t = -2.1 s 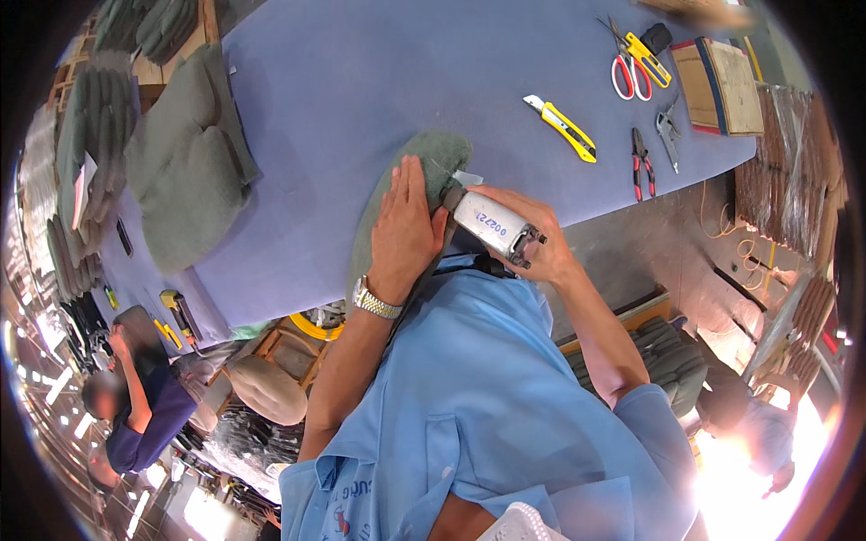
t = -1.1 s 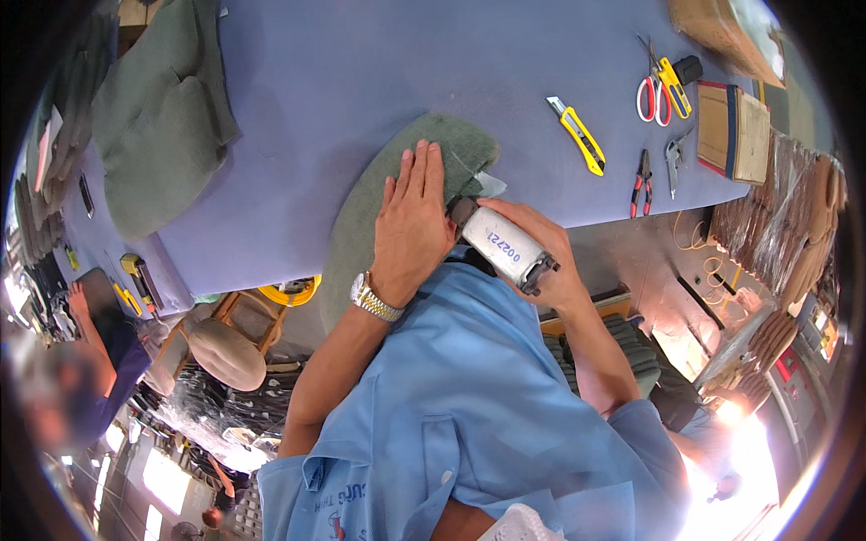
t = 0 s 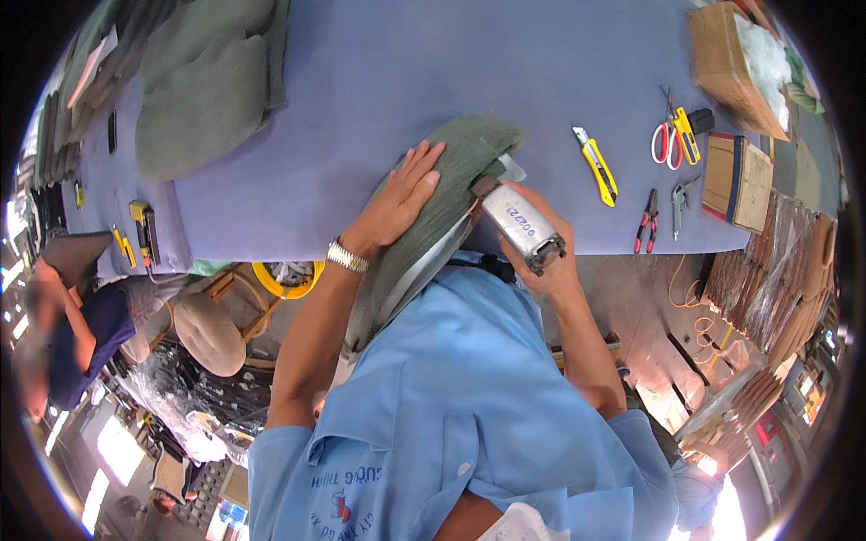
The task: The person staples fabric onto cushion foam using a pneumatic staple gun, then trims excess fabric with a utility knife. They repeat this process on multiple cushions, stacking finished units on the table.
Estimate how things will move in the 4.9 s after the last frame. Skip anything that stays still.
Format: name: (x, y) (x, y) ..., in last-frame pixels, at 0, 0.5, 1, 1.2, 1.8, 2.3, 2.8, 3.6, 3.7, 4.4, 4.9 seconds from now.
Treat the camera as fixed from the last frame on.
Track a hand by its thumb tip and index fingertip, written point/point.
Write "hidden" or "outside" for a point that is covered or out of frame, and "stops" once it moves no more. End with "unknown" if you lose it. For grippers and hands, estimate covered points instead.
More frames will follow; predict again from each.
silver pneumatic staple gun: (518, 223) (510, 231) (504, 230) (500, 233) (580, 214) (583, 265) (547, 306) (591, 381) (602, 392) (582, 379) (595, 328)
green fabric cushion: (422, 219) (419, 204) (419, 202) (420, 194) (432, 175) (313, 137) (427, 84) stops
left hand: (434, 180)/(437, 149) (452, 210)/(433, 150) (450, 212)/(432, 150) (445, 210)/(425, 148) (453, 230)/(436, 157) (312, 165)/(302, 103) (492, 286)/(529, 246) (547, 331)/(543, 313) (572, 333)/(574, 316) (711, 212)/(709, 191) (715, 162)/(703, 144)
right hand: (500, 241)/(506, 185) (496, 242)/(500, 188) (491, 243)/(492, 183) (493, 256)/(496, 192) (548, 220)/(588, 170) (562, 265)/(599, 249) (523, 341)/(595, 323) (599, 418)/(629, 403) (613, 427)/(642, 414) (581, 370)/(586, 374) (593, 323)/(598, 329)

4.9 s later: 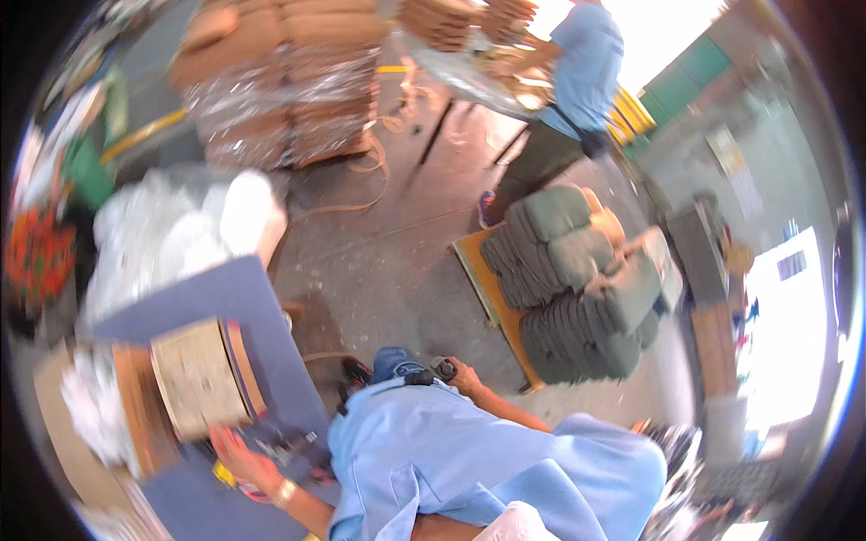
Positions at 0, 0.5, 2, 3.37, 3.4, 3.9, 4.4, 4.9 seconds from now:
silver pneumatic staple gun: (444, 371) (433, 351) (424, 363) (430, 283) (431, 285) (445, 333) (475, 410) (449, 500)
strip of staples: hidden hidden (222, 410) (344, 303) (348, 305) (356, 370) (436, 467) outside
left hand: (217, 429)/(212, 423) (200, 443)/(199, 429) (209, 409)/(205, 407) (302, 323)/(298, 307) (315, 327)/(310, 313) (330, 391)/(325, 378) (416, 492)/(409, 484) outside
right hand: (438, 382)/(444, 361) (426, 364)/(429, 345) (417, 369)/(418, 352) (439, 300)/(421, 244) (446, 301)/(427, 246) (468, 346)/(431, 297) (501, 423)/(455, 388) (481, 511)/(446, 514)

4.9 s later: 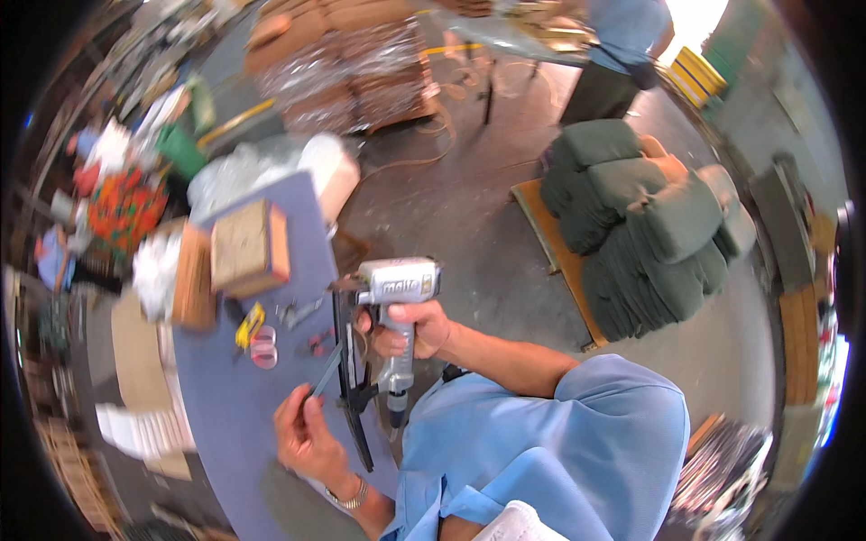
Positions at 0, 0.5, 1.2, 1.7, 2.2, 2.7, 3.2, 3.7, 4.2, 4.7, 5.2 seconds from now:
silver pneumatic staple gun: (388, 318) (305, 492) (295, 441) (311, 409) (282, 411) (349, 442) (296, 402) stops
green fabric cushion: (300, 504) (300, 504) (300, 504) (300, 504) (300, 504) (327, 495) (332, 468) (345, 464) (369, 473) stops
left hand: (308, 400)/(298, 389) (319, 492)/(302, 485) (355, 483)/(324, 476) (345, 410)/(304, 421) (314, 441)/(280, 464) (379, 534)/outside (379, 536)/(396, 531) outside/(408, 527) (400, 528)/(396, 532) (283, 478)/(282, 468) (316, 468)/(290, 469)
right hand: (398, 311)/(365, 311) (344, 427)/(318, 438) (312, 356)/(295, 377) (306, 351)/(305, 378) (287, 398)/(275, 401) (357, 422)/(333, 424) (270, 395)/(262, 387) (250, 454)/(247, 449) (289, 458)/(282, 464) (289, 476)/(301, 464) (297, 464)/(313, 459)

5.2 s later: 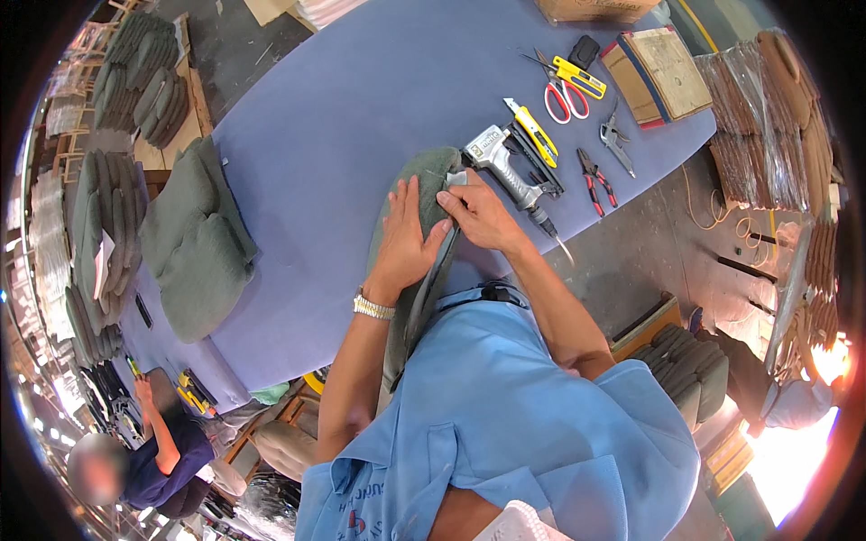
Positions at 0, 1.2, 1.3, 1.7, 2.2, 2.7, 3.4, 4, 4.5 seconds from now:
silver pneumatic staple gun: (510, 166) (481, 221) (482, 215) (492, 218) (492, 219) (493, 226) (488, 228) (497, 207) (489, 190)
left hand: (444, 223)/(413, 179) (440, 222)/(404, 185) (442, 224)/(406, 185) (444, 227)/(407, 186) (446, 226)/(412, 182) (444, 232)/(411, 183) (443, 229)/(411, 179) (449, 220)/(407, 179) (434, 266)/(395, 225)
right hand: (440, 198)/(451, 212) (486, 240)/(472, 185) (485, 238)/(471, 187) (488, 240)/(474, 194) (485, 240)/(473, 193) (487, 247)/(470, 201) (484, 248)/(466, 206) (505, 225)/(502, 188) (485, 205)/(490, 186)

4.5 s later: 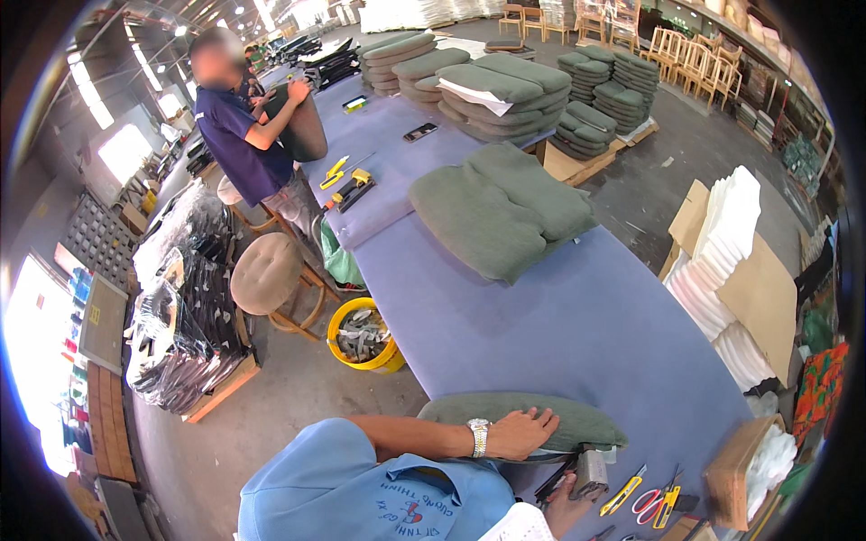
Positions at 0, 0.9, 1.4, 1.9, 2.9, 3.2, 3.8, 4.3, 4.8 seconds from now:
silver pneumatic staple gun: (583, 476) (589, 473) (571, 475) (569, 484) (566, 484) (566, 485) (558, 490) (557, 484) (563, 488)
green fabric cushion: (521, 419) (530, 423) (538, 420) (540, 428) (541, 426) (540, 426) (543, 423) (539, 429) (523, 439)
left hand: (524, 450)/(556, 415) (572, 443)/(582, 414) (555, 450)/(570, 408) (553, 449)/(567, 407) (548, 445)/(573, 410) (546, 445)/(574, 409) (542, 443)/(576, 409) (547, 448)/(584, 412) (546, 423)/(565, 405)
right hand: (572, 476)/(582, 475) (574, 472)/(579, 473) (551, 477)/(563, 475) (548, 481)/(562, 475) (543, 484)/(561, 476) (543, 485)/(558, 477) (536, 488)/(552, 478) (531, 484)/(560, 474) (543, 482)/(550, 478)

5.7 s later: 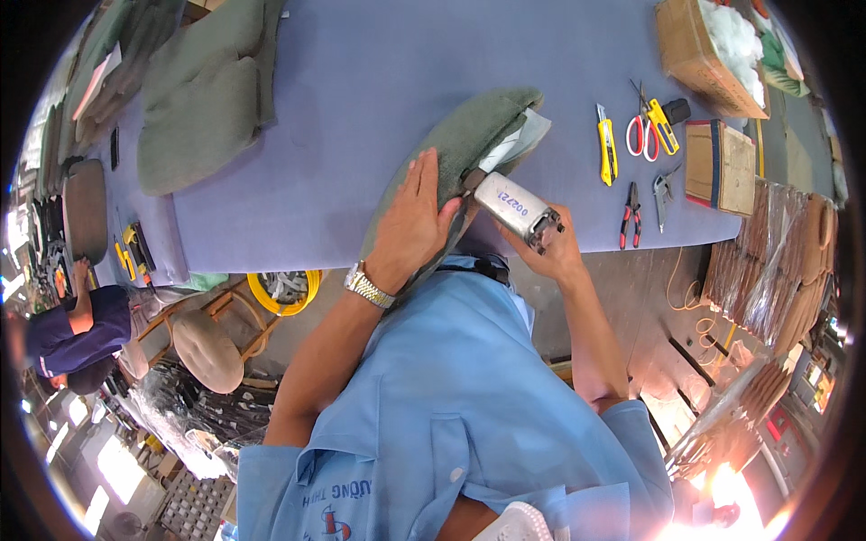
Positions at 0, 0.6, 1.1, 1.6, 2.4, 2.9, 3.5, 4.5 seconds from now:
silver pneumatic staple gun: (513, 208) (509, 211) (508, 224) (508, 236) (523, 188) (502, 227) (509, 222) (515, 231)
green fabric cushion: (447, 176) (440, 170) (440, 172) (442, 175) (439, 192) (439, 176) (436, 180) (439, 201)
left hand: (455, 201)/(429, 150) (454, 202)/(426, 151) (454, 207)/(430, 153) (449, 212)/(436, 152) (449, 193)/(434, 158) (442, 222)/(406, 173) (445, 221)/(407, 171) (426, 215)/(414, 172)
right hand: (501, 232)/(505, 199) (502, 235)/(508, 197) (496, 250)/(497, 214) (497, 259)/(496, 229) (506, 217)/(506, 199) (494, 252)/(489, 222) (502, 256)/(492, 220) (498, 256)/(495, 231)

